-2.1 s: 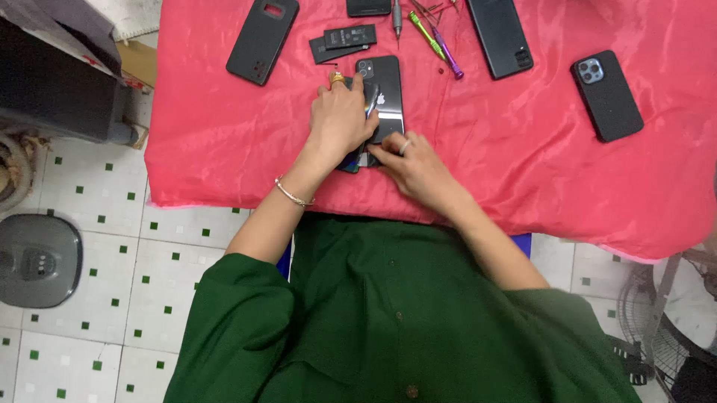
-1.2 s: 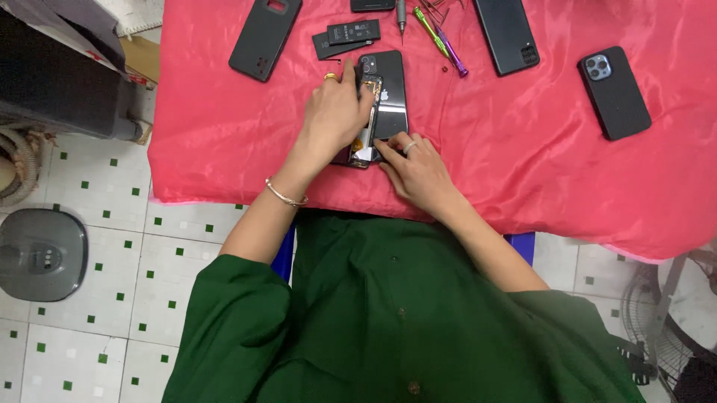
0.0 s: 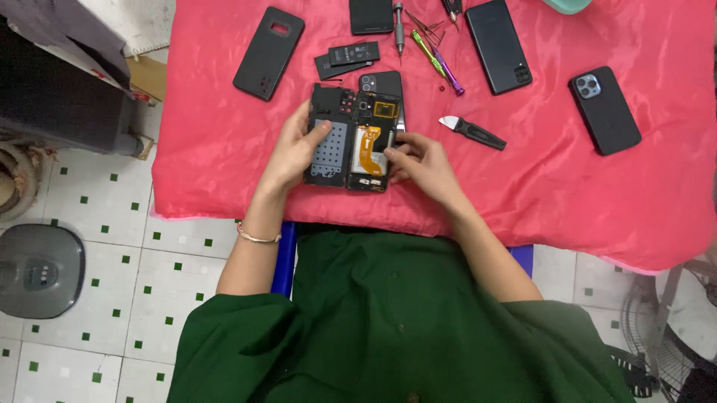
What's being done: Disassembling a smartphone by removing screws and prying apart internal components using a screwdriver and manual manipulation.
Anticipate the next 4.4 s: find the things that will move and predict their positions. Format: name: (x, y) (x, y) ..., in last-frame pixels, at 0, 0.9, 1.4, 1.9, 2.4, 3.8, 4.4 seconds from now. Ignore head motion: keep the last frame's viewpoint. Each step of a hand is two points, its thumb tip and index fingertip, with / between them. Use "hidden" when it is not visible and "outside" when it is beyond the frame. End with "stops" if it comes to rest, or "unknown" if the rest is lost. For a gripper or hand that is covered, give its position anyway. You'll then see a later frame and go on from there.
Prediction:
opened black smartphone with orange ribbon cable: (373, 142) (439, 156) (447, 164) (446, 174) (444, 154) (430, 130) (429, 129)
left hand: (336, 122)/(326, 87) (331, 120)/(313, 92) (330, 119)/(297, 82) (378, 137)/(408, 131) (421, 180)/(425, 124) (409, 157)/(412, 100) (401, 149)/(405, 98)
right hand: (386, 153)/(392, 139) (422, 151)/(433, 158) (431, 156)/(439, 154) (433, 164)/(440, 171) (452, 159)/(443, 146) (448, 155)/(463, 103) (451, 156)/(470, 108)

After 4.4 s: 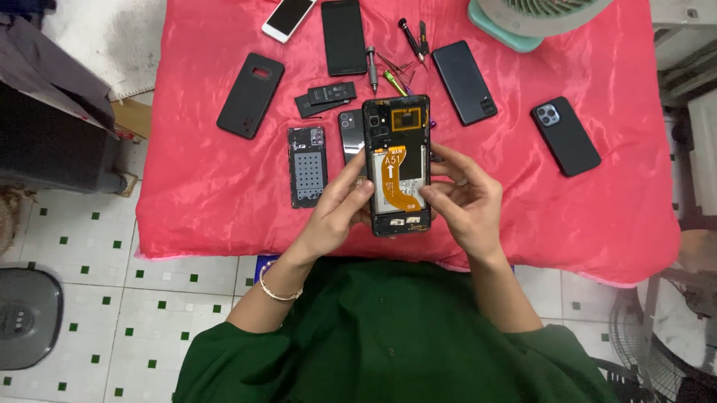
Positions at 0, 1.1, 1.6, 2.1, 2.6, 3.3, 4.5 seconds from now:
opened black smartphone with orange ribbon cable: (398, 166) (402, 173) (402, 174) (401, 166) (396, 160) (393, 162) (305, 125)
left hand: (373, 184)/(376, 137) (374, 190)/(378, 143) (374, 190)/(383, 141) (372, 186)/(379, 140) (369, 178)/(375, 135) (360, 172)/(398, 157) (271, 133)/(309, 104)
right hand: (422, 188)/(436, 144) (428, 193)/(432, 152) (435, 189)/(429, 158) (437, 173)/(428, 150) (433, 177)/(425, 148) (418, 178)/(433, 144) (447, 172)/(447, 155)

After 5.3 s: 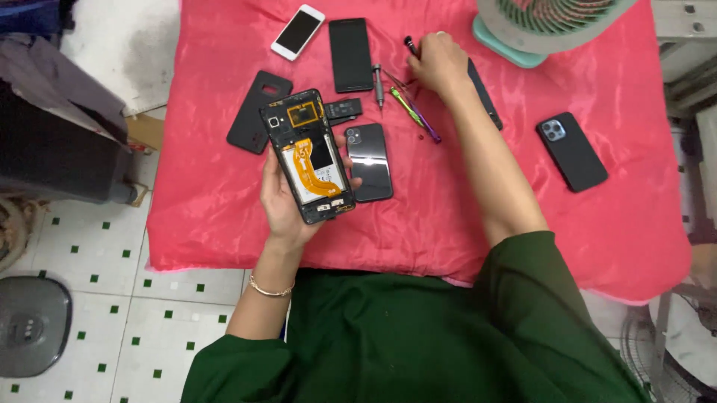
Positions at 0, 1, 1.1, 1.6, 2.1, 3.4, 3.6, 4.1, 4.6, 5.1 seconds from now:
opened black smartphone with orange ribbon cable: (308, 157) (284, 155) (252, 153) (232, 150) (246, 152) (346, 166) (356, 170) (348, 167) (312, 151) (338, 170)
black phone back cover with dotted grey pad: (316, 187) (316, 187) (316, 187) (316, 187) (340, 158) (449, 154) (438, 155) (404, 176) (386, 199) (487, 137)
black precision screwdriver: (416, 54) (445, 184) (440, 183) stops
left hand: (272, 146)/(325, 127) (232, 147)/(289, 118) (201, 148)/(261, 120) (184, 149)/(235, 112) (195, 145)/(255, 116) (357, 173)/(362, 137) (378, 181)/(373, 149) (385, 181)/(355, 139) (342, 156)/(321, 122) (294, 146)/(368, 137)
right hand: (415, 57)/(427, 58) (443, 182)/(443, 167) (435, 180)/(437, 163) (313, 198)/(335, 181) (349, 163)/(350, 156) (446, 190)/(447, 148) (440, 193)/(444, 152) (418, 207)/(415, 166) (404, 224)/(398, 182) (493, 165)/(498, 133)

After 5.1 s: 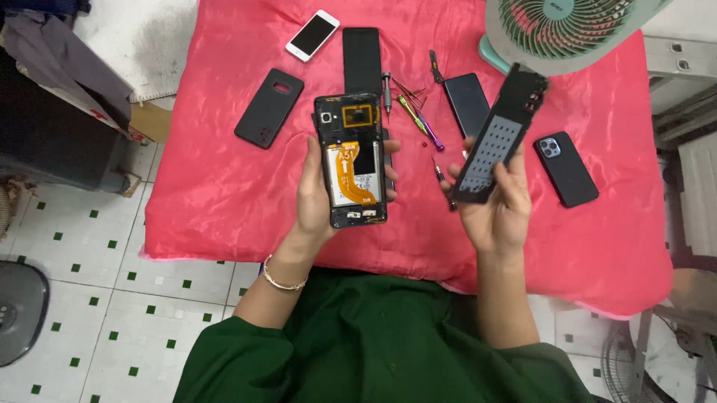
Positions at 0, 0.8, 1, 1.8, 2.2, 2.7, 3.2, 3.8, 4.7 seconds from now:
opened black smartphone with orange ribbon cable: (352, 160) (366, 164) (372, 167) (386, 188) (381, 182) (359, 164) (331, 153) (336, 146) (397, 212)
black phone back cover with dotted grey pad: (500, 134) (475, 153) (473, 155) (475, 173) (449, 166) (428, 166) hidden hidden (320, 170)
black precision screwdriver: (445, 187) (445, 187) (445, 187) (445, 187) (445, 187) (445, 187) (445, 187) (445, 182) (489, 204)
left hand: (312, 134)/(383, 131) (331, 138)/(395, 138) (335, 142)/(401, 141) (347, 156)/(422, 163) (342, 153)/(410, 155) (322, 143)/(384, 135) (293, 131)/(352, 115) (293, 127)/(354, 115) (360, 163)/(427, 169)
right hand: (498, 168)/(504, 138) (471, 173)/(477, 144) (469, 176)/(476, 140) (479, 181)/(476, 164) (456, 169)/(468, 137) (438, 172)/(439, 142) (362, 190)/(350, 152) (437, 187)/(448, 177) (468, 200)/(466, 184)

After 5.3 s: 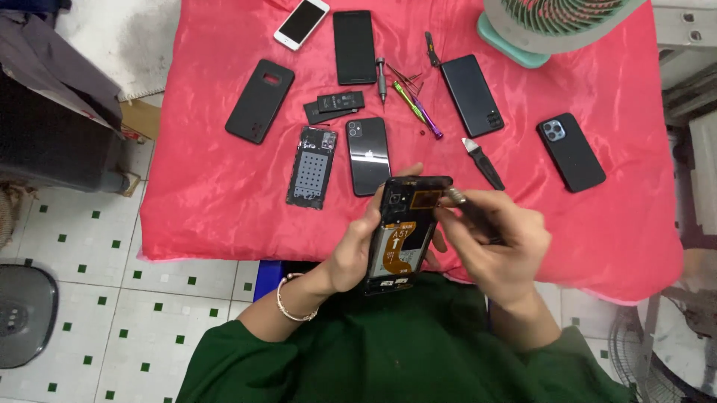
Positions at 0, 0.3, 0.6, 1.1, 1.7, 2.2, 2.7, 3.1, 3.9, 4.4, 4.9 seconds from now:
opened black smartphone with orange ribbon cable: (403, 233) (398, 235) (401, 231) (405, 234) (413, 235) (420, 235) (428, 231) (433, 235) (443, 261) (437, 247) (437, 232)
black precision screwdriver: (473, 213) (442, 208) (435, 213) (435, 212) (480, 210) (468, 201) (469, 206) (477, 204) (491, 190) (495, 222) (472, 233)
left hand: (377, 213)/(414, 166) (381, 220)/(417, 174) (390, 222)/(418, 174) (388, 222)/(416, 173) (393, 224)/(429, 181) (406, 201)/(407, 169) (414, 195)/(416, 193) (413, 194)/(416, 191) (401, 206)/(401, 216) (425, 209)/(425, 206) (422, 196)/(422, 197)
right hand: (441, 211)/(449, 199) (418, 211)/(421, 197) (409, 208)/(410, 197) (404, 210)/(412, 195) (447, 205)/(459, 193) (433, 217)/(448, 202) (430, 215)/(448, 198) (437, 214)/(452, 199) (458, 213)/(458, 203) (447, 233)/(465, 215) (434, 223)/(455, 221)

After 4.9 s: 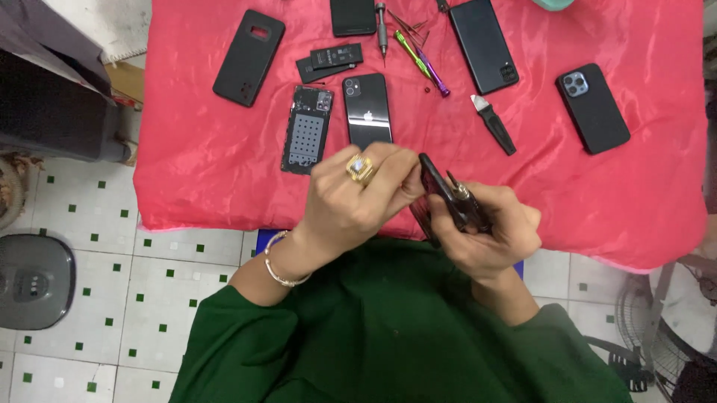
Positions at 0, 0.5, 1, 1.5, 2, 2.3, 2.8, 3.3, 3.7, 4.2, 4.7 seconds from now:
opened black smartphone with orange ribbon cable: (435, 201) (429, 204) (443, 226) (447, 222) (451, 235) (455, 241) (450, 228) (409, 192) (410, 194) (414, 191) (409, 197)
black precision screwdriver: (469, 203) (476, 175) (491, 159) (492, 158) (489, 165) (490, 167) (496, 176) (433, 144) (432, 165) (425, 187) (438, 177)
left hand: (417, 161)/(416, 162) (405, 156)/(406, 161) (407, 178)/(404, 179) (404, 172)/(414, 174) (405, 188)/(416, 191) (407, 198)/(420, 197) (415, 186)/(423, 179) (388, 148)/(395, 140) (388, 153)/(395, 148) (391, 161)/(390, 163) (390, 166)/(388, 166)
right hand: (432, 191)/(456, 189) (437, 185)/(453, 171) (455, 183)/(462, 169) (455, 179)/(467, 166) (459, 188)/(461, 180) (464, 194)/(464, 186) (456, 197)/(466, 183) (409, 155)/(416, 147) (410, 168)/(419, 160) (403, 186)/(413, 180) (414, 180)/(424, 175)

